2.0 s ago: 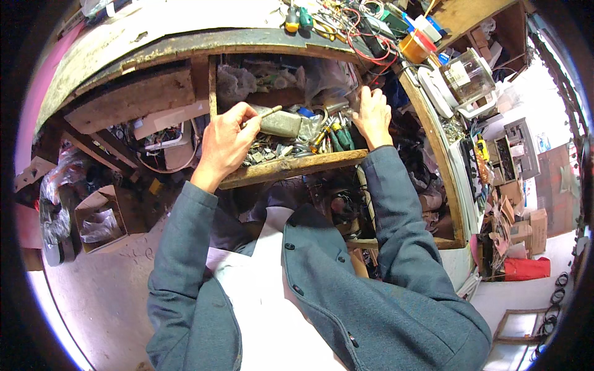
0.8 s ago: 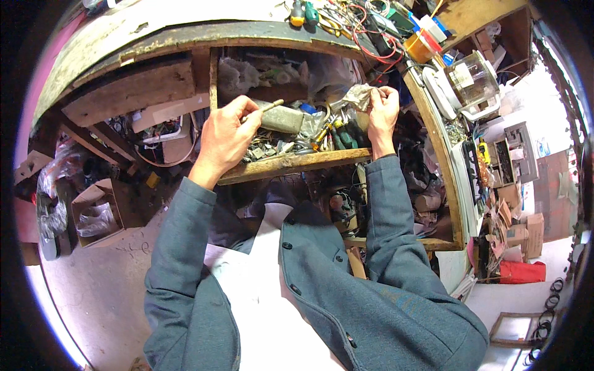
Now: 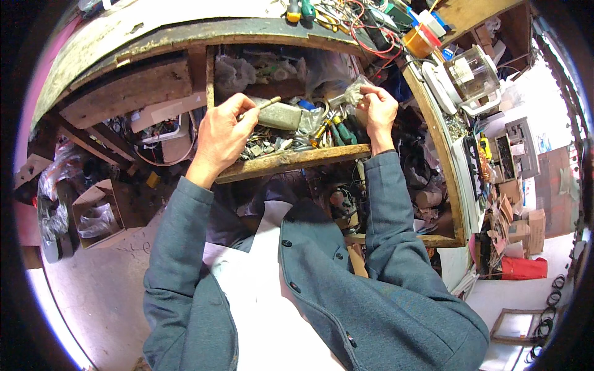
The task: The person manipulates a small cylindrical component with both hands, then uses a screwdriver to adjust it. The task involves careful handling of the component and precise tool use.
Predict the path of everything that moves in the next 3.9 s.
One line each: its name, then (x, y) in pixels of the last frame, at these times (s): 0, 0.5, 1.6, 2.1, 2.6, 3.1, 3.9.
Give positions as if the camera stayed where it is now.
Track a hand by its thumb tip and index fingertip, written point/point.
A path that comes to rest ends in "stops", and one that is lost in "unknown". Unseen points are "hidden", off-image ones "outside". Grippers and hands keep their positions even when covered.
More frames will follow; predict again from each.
right hand: (368, 93)/(362, 86) (357, 95)/(362, 90) (359, 97)/(359, 91) (365, 88)/(365, 85) (363, 91)/(364, 87) (347, 95)/(345, 90) (325, 119)/(329, 115)

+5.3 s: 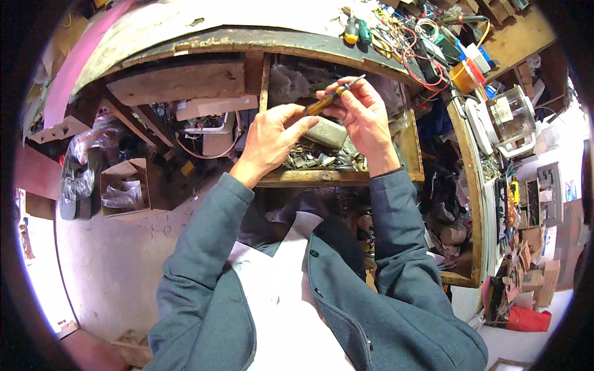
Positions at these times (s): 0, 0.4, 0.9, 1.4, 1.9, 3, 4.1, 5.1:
yellow and black screwdriver: (329, 99) (328, 100) (324, 99) (295, 95) (293, 103) (286, 97) (287, 101) (288, 102)
small cylindrical metal component: hidden (348, 96) (346, 103) (318, 106) (317, 114) hidden (308, 123) (310, 121)
left hand: (315, 122)/(307, 114) (306, 115)/(302, 105) (313, 140)/(311, 135) (299, 103)/(285, 85) (296, 108)/(294, 100) (301, 118)/(258, 70) (299, 126)/(249, 74) (300, 125)/(252, 73)
right hand: (348, 91)/(343, 80) (353, 98)/(349, 90) (354, 103)/(353, 101) (325, 109)/(322, 108) (318, 118)/(320, 114) (313, 123)/(310, 117) (311, 130)/(315, 125) (311, 127)/(317, 127)

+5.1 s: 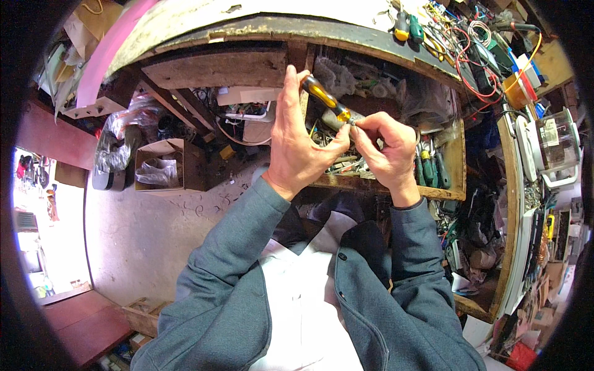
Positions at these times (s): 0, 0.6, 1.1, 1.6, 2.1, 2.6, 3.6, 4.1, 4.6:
yellow and black screwdriver: (329, 100) (324, 100) (324, 101) (323, 101) (337, 119) (339, 129) (336, 135) (333, 139) (335, 141)
small cylindrical metal component: (353, 122) (354, 128) (354, 131) (355, 131) (356, 121) (353, 127) (363, 125) (362, 131) (364, 132)
left hand: (342, 126)/(290, 65) (335, 122)/(290, 68) (335, 124)/(285, 68) (338, 125)/(284, 69) (344, 131)/(333, 102) (350, 142)/(351, 118) (306, 103)/(363, 117) (306, 109)/(357, 121) (306, 108)/(359, 122)
right hand: (353, 128)/(360, 129) (354, 130)/(360, 132) (355, 131)/(360, 133) (355, 134)/(361, 135) (364, 127)/(366, 125) (362, 129)/(363, 125) (372, 120)/(371, 117) (372, 130)/(374, 122) (377, 129)/(378, 125)

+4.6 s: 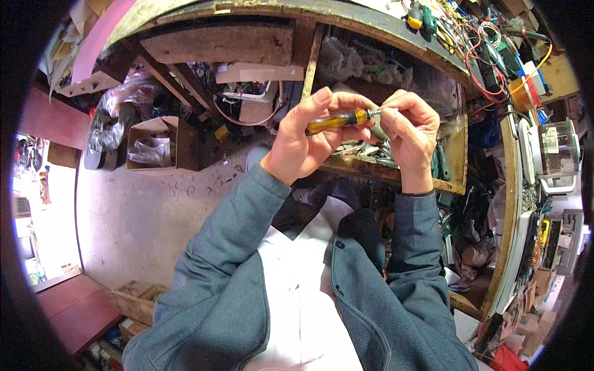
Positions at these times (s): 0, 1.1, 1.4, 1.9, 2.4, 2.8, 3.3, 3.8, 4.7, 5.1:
left hand: (315, 83)/(367, 104) (306, 76)/(363, 104) (307, 76)/(364, 102) (313, 79)/(364, 105) (316, 81)/(366, 105) (312, 83)/(364, 105) (322, 97)/(366, 106) (336, 117)/(369, 105) (332, 116)/(363, 100) (326, 106)/(362, 100)
right hand: (385, 113)/(386, 109) (395, 107)/(397, 109) (386, 106)/(384, 107) (388, 109)/(389, 112) (389, 112)/(390, 115) (400, 110)/(404, 116) (407, 104)/(404, 109) (410, 101)/(404, 105) (417, 94)/(407, 100) (407, 98)/(402, 104)

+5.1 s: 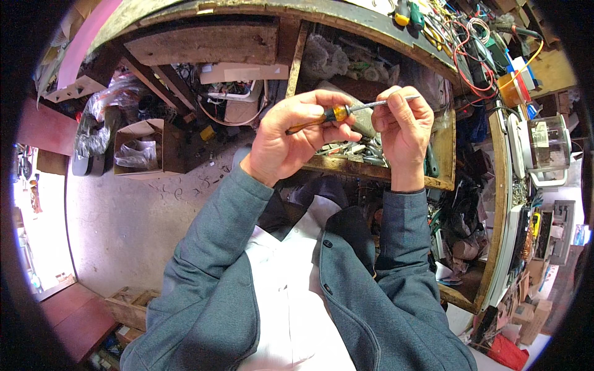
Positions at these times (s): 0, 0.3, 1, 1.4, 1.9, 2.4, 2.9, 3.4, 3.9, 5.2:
left hand: (311, 106)/(348, 98) (304, 96)/(346, 98) (304, 79)/(348, 93) (304, 82)/(341, 94) (300, 79)/(347, 97) (300, 78)/(350, 98) (301, 81)/(351, 97) (305, 84)/(351, 98) (299, 83)/(344, 96) (300, 79)/(347, 96)
right hand: (394, 96)/(389, 102) (390, 98)/(386, 104) (385, 89)/(377, 94) (384, 90)/(381, 97) (363, 102)/(360, 104) (364, 102)/(361, 105) (366, 101)/(363, 103) (366, 101)/(363, 105) (380, 96)/(380, 102) (376, 96)/(373, 102)

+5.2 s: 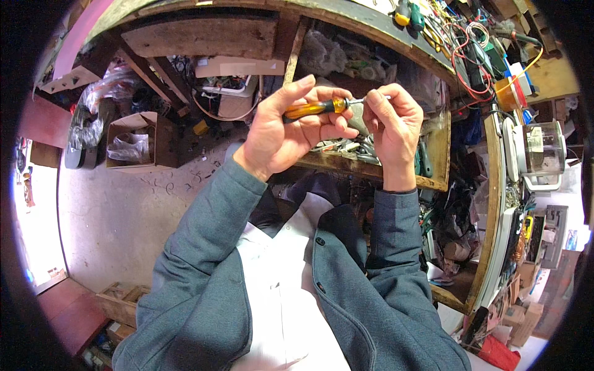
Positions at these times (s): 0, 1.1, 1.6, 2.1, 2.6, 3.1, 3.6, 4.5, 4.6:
yellow and black screwdriver: (322, 108) (334, 106) (349, 101) (346, 94) (348, 98) (344, 85) (327, 89) (339, 98) (338, 97)
small cylindrical metal component: (348, 103) (360, 100) (372, 96) (370, 93) (363, 98) (370, 89) hidden hidden hidden
left hand: (297, 74)/(344, 93) (324, 90)/(350, 95) (330, 95)/(350, 91) (329, 93)/(339, 86) (338, 98)/(344, 92) (326, 86)/(318, 66) (337, 102)/(326, 62) (345, 113)/(341, 86) (343, 112)/(338, 83)
right hand: (373, 94)/(370, 100) (384, 87)/(380, 94) (396, 82)/(391, 94) (396, 83)/(394, 92) (383, 93)/(383, 93) (393, 89)/(391, 84) (333, 117)/(331, 112) (345, 104)/(346, 94) (347, 102)/(348, 92)

